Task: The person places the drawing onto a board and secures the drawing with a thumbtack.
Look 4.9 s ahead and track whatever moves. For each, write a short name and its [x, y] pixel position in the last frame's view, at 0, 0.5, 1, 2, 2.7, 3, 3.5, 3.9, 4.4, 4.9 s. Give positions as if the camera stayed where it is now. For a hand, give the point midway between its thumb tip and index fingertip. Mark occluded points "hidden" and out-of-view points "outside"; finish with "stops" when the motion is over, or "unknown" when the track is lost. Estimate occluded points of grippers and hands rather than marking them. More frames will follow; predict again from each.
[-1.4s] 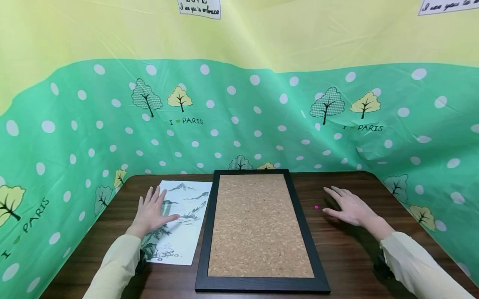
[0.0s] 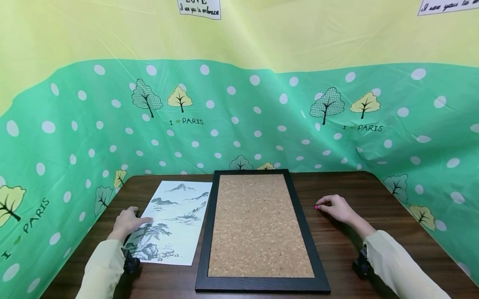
ink landscape drawing: [174, 221] [173, 221] [174, 222] [166, 203] [215, 207] [239, 213] [253, 219] [255, 222] stops
pink thumbtack: [317, 207] [316, 206] [317, 208] [315, 207] [303, 208] [298, 206] [296, 206] [295, 205] [296, 204] [289, 198]
left hand: [148, 216] [150, 218] [150, 222] [141, 202] [191, 205] [215, 209] [229, 217] [230, 220] [222, 215] [217, 217]
right hand: [326, 207] [324, 208] [326, 210] [323, 209] [311, 209] [306, 208] [304, 207] [303, 207] [304, 205] [296, 199]

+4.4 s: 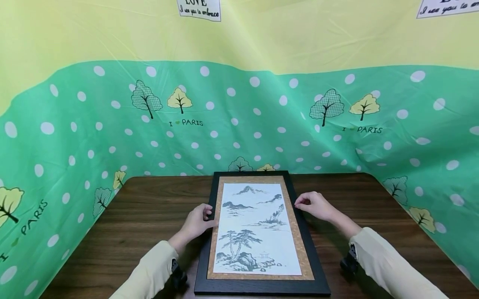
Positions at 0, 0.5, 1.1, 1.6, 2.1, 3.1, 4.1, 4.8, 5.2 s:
pink thumbtack: [296, 205] [289, 199] [273, 187] [262, 186] [256, 185] stops
right hand: [304, 207] [296, 200] [280, 189] [269, 187] [263, 186] stops

